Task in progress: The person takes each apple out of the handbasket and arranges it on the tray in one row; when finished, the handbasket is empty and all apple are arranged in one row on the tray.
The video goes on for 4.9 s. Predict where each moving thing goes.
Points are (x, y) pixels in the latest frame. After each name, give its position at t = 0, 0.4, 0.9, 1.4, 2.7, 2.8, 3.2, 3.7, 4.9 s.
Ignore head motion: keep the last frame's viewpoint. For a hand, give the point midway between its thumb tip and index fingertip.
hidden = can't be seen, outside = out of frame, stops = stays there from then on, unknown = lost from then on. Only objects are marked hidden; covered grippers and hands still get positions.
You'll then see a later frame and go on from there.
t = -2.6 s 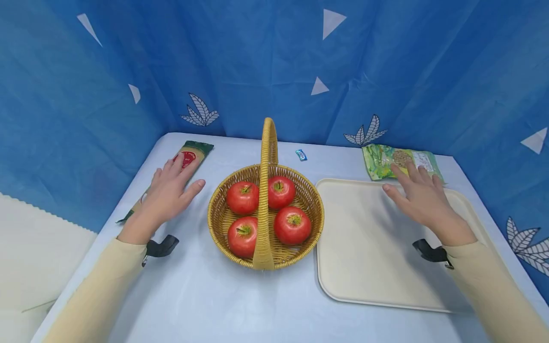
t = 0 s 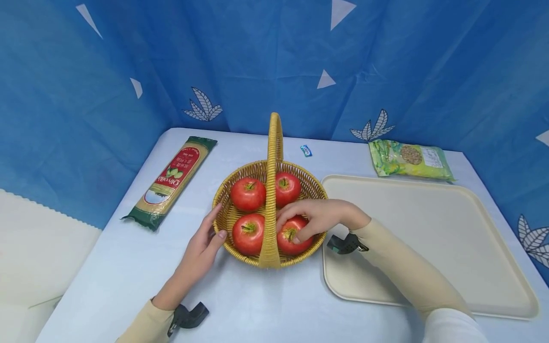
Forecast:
red apple: (294, 234) (295, 235) (293, 230) (317, 194) (347, 181) (346, 182) (344, 183) stops
right hand: (285, 239) (286, 240) (284, 231) (312, 190) (348, 169) (348, 170) (345, 173) (346, 172) (353, 171)

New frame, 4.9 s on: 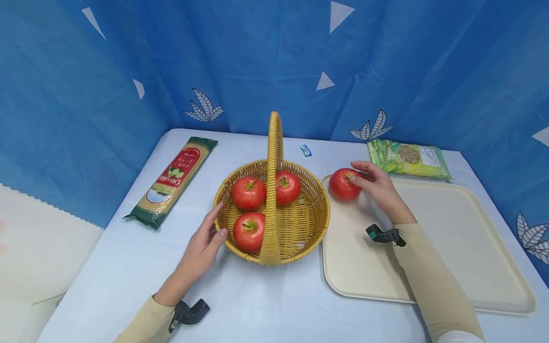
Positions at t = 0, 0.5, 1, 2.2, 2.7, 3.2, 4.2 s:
right hand: (352, 170) (344, 158) (295, 179) (244, 230) (241, 232) (246, 233) (247, 237)

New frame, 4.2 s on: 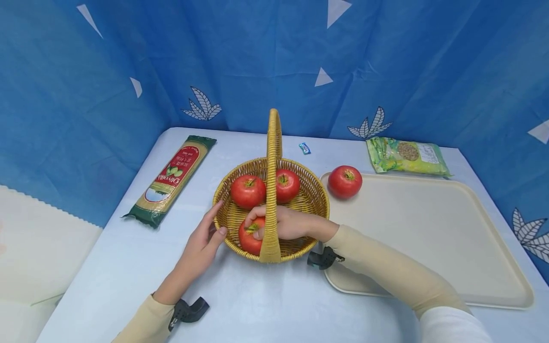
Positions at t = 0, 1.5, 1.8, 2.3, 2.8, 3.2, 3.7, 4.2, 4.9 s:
red apple: (256, 235) (306, 198) (333, 187) (377, 177) (392, 183) (389, 186) (387, 185) stops
right hand: (246, 235) (302, 193) (332, 179) (379, 166) (398, 172) (393, 172) (393, 171) (391, 174) (391, 176)

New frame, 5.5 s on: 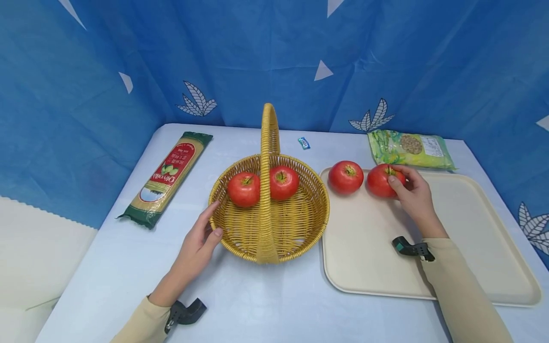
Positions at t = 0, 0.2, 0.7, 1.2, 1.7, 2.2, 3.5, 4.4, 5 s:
red apple: (283, 183) (283, 183) (283, 183) (283, 183) (283, 183) (283, 183) (279, 197) (279, 201) (279, 203)
right hand: (394, 170) (394, 170) (394, 170) (413, 154) (339, 148) (282, 180) (270, 191) (269, 198) (269, 199)

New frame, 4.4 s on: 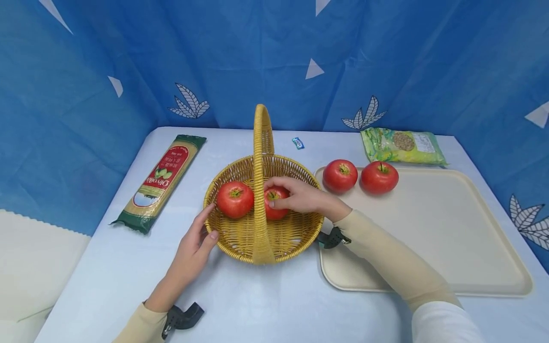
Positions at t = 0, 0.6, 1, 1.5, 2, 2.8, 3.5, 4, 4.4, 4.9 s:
red apple: (274, 202) (275, 204) (275, 204) (280, 193) (346, 167) (429, 175) (416, 183) stops
right hand: (264, 199) (264, 200) (264, 200) (273, 187) (342, 157) (433, 160) (420, 169) stops

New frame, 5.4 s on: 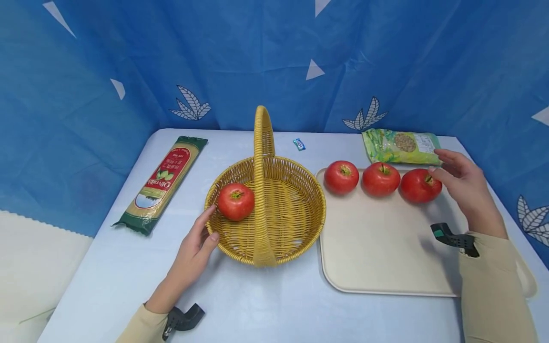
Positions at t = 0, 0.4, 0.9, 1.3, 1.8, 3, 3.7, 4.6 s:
right hand: (435, 154) (375, 135) (263, 161) (235, 179) (227, 202) (221, 208) (218, 211) (225, 204)

